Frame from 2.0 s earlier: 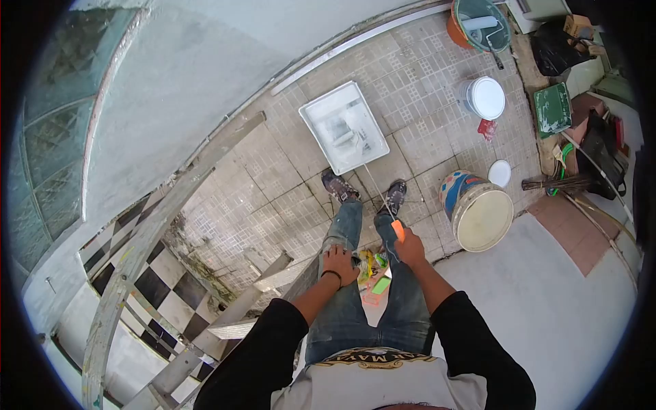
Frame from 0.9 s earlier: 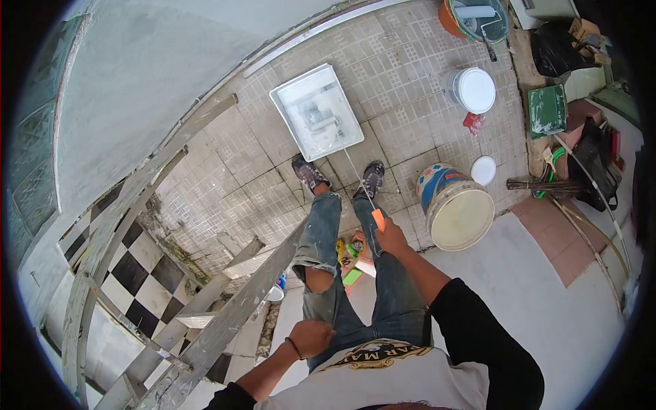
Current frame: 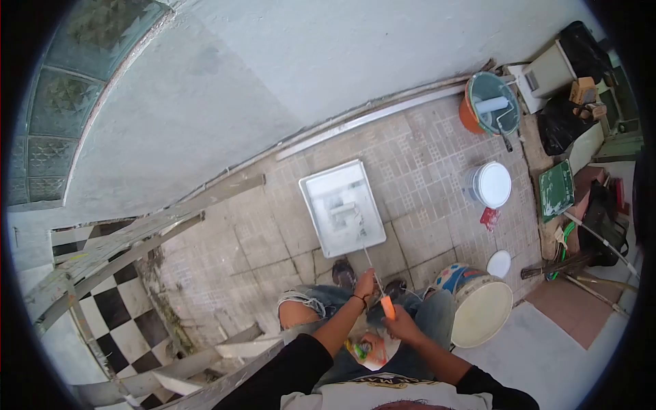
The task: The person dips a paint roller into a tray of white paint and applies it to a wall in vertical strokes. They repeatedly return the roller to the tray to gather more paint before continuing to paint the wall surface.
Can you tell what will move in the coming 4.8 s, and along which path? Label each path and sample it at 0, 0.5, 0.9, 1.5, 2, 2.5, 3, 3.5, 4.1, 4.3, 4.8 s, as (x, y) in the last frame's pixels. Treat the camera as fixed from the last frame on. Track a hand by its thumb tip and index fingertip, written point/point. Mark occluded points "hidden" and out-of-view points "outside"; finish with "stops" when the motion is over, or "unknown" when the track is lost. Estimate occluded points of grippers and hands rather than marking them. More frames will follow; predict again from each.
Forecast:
long paint roller with orange handle: (368, 257) (376, 242) (370, 195) (336, 106) (303, 60) hidden (293, 58) (285, 49) (259, 26) (297, 74) (288, 72)
left hand: (374, 269)/(380, 277) (379, 236)/(381, 238) (376, 197)/(372, 198) (348, 113)/(338, 110) (347, 110)/(338, 83) outside (352, 141)/(346, 117) (349, 145)/(341, 113) (334, 126)/(330, 95) (350, 158)/(347, 136) (345, 160)/(343, 136)
right hand: (384, 318)/(389, 311) (403, 303)/(408, 298) (394, 277)/(401, 264) (376, 216)/(384, 197) (363, 194)/(372, 166) (292, 120)/(312, 58) (350, 188)/(355, 170) (347, 187)/(353, 166) (331, 172)/(341, 147) (346, 188)/(352, 173) (341, 190)/(351, 171)

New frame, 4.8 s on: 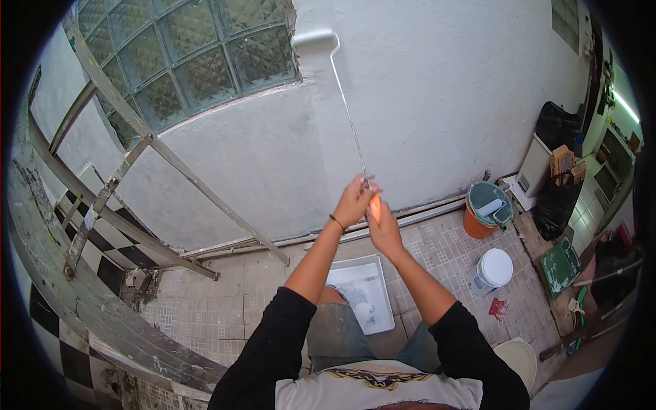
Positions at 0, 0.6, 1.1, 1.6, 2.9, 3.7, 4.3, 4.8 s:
long paint roller with orange handle: (353, 128) (352, 157) (349, 152) (343, 131) (360, 155) (363, 258) (355, 208) (357, 235)
left hand: (374, 188)/(374, 177) (372, 218)/(373, 207) (370, 211)/(372, 199) (365, 192)/(368, 180) (379, 212)/(377, 197) (382, 299)/(376, 293) (371, 242)/(370, 245) (360, 237)/(363, 234)
right hand: (369, 212)/(376, 204) (366, 239)/(374, 232) (364, 233)/(374, 223) (359, 217)/(370, 207) (372, 233)/(379, 222) (374, 312)/(382, 313) (369, 277)/(377, 274) (370, 298)/(377, 296)

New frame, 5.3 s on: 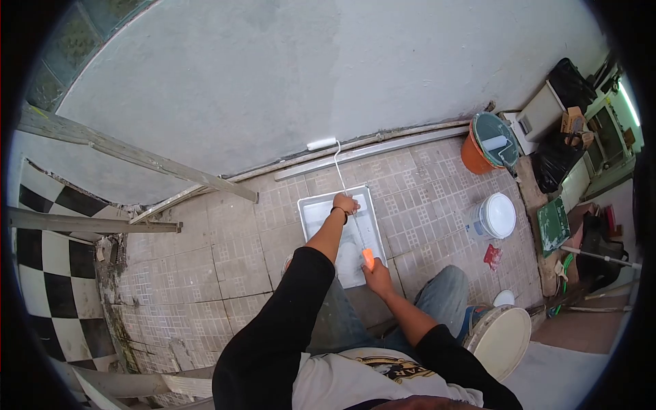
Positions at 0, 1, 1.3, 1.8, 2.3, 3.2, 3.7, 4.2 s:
long paint roller with orange handle: (347, 201) (350, 194) (342, 165) (334, 130) (337, 190) (343, 18) hidden hidden
left hand: (350, 194)/(353, 195) (353, 197)/(353, 192) (344, 171)/(347, 165) (337, 135)/(341, 127) (338, 192)/(341, 189) (340, 13)/(350, 8) outside unknown
right hand: (363, 266)/(372, 265) (369, 265)/(377, 263) (361, 252)/(370, 250) (353, 228)/(361, 223) (353, 268)/(360, 267) (354, 172)/(355, 161) outside outside

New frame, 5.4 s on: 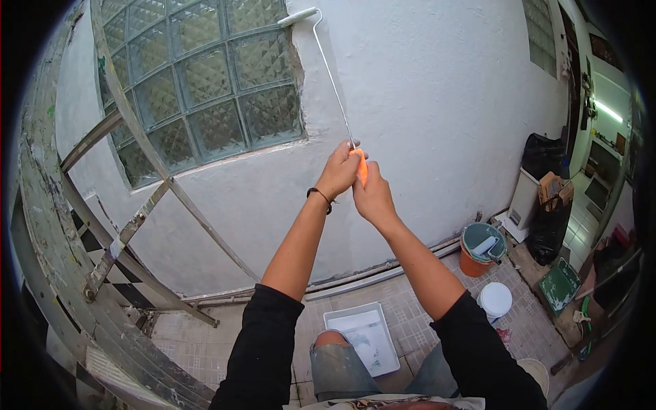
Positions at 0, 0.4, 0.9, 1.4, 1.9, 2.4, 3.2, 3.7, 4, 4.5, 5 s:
long paint roller with orange handle: (338, 100) (339, 125) (337, 143) (334, 144) (332, 149) (325, 122) (353, 199) (385, 318) (387, 349) (386, 353) (391, 359)
left hand: (357, 155)/(358, 145) (357, 188)/(363, 177) (353, 212)/(360, 202) (347, 212)/(355, 201) (347, 220)/(356, 207) (337, 186)/(346, 173) (363, 263)/(370, 250) (407, 344)/(411, 343) (411, 365)/(410, 371) (409, 365)/(405, 377) (418, 369)/(413, 381)
right hand: (353, 175)/(364, 172) (353, 207)/(364, 200) (346, 232)/(359, 221) (342, 229)/(355, 216) (341, 234)/(355, 221) (333, 204)/(346, 192) (360, 277)/(367, 268) (413, 369)/(417, 364) (419, 382)/(427, 378) (417, 382)/(424, 381) (426, 381)/(433, 382)

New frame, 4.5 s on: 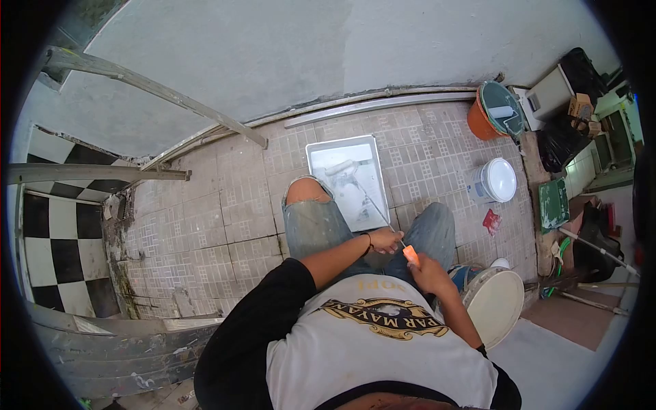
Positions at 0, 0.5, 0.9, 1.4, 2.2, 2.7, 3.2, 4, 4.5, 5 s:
long paint roller with orange handle: (379, 211) (385, 222) (389, 225) (394, 216) (411, 114) (406, 47) outside outside (400, 64) (394, 104)
left hand: (403, 231)/(396, 244) (412, 240)/(404, 252) (425, 247)/(413, 261) (418, 246)/(416, 259) (429, 167)/(421, 176) (418, 95)/(408, 101) outside (477, 7)/outside (410, 132)/(404, 127) (410, 155)/(403, 161)
right hand: (412, 263)/(419, 263) (423, 268)/(429, 269) (441, 277)/(446, 280) (435, 266)/(442, 268) (430, 222)/(430, 211) (419, 146)/(418, 139) (447, 13)/(443, 14) (459, 11)/(456, 12) (411, 154)/(415, 151) (407, 179)/(409, 180)

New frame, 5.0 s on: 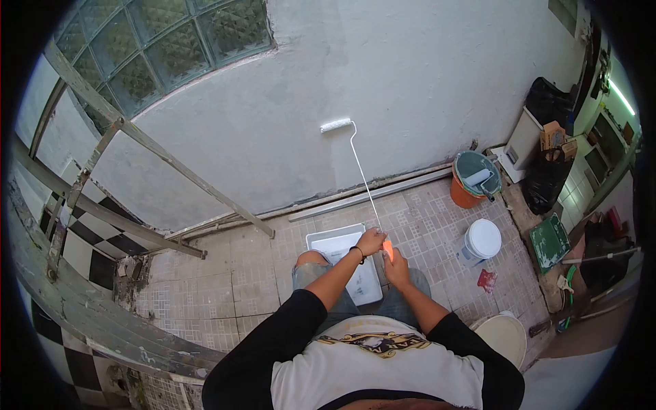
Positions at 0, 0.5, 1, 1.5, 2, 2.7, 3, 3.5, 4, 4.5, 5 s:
long paint roller with orange handle: (369, 193) (363, 137) (367, 200) (368, 217) (367, 229) (369, 228) (368, 226) (371, 188) (370, 218) (370, 226) (364, 197)
left hand: (387, 233)/(383, 239) (381, 191)/(377, 192) (384, 240)/(377, 241) (369, 212)/(368, 214) (369, 227)/(370, 227) (374, 225)/(374, 226) (371, 223)/(374, 226) (371, 187)/(373, 187) (374, 216)/(373, 218) (377, 228)/(377, 230) (365, 195)/(368, 201)
right hand: (385, 253)/(389, 254) (379, 206)/(380, 207) (383, 259)/(387, 260) (382, 269)/(388, 273) (380, 271)/(385, 276) (386, 270)/(391, 276) (386, 269)/(391, 275) (386, 251)/(389, 255) (386, 268)/(390, 274) (386, 269)/(391, 275) (379, 256)/(383, 259)

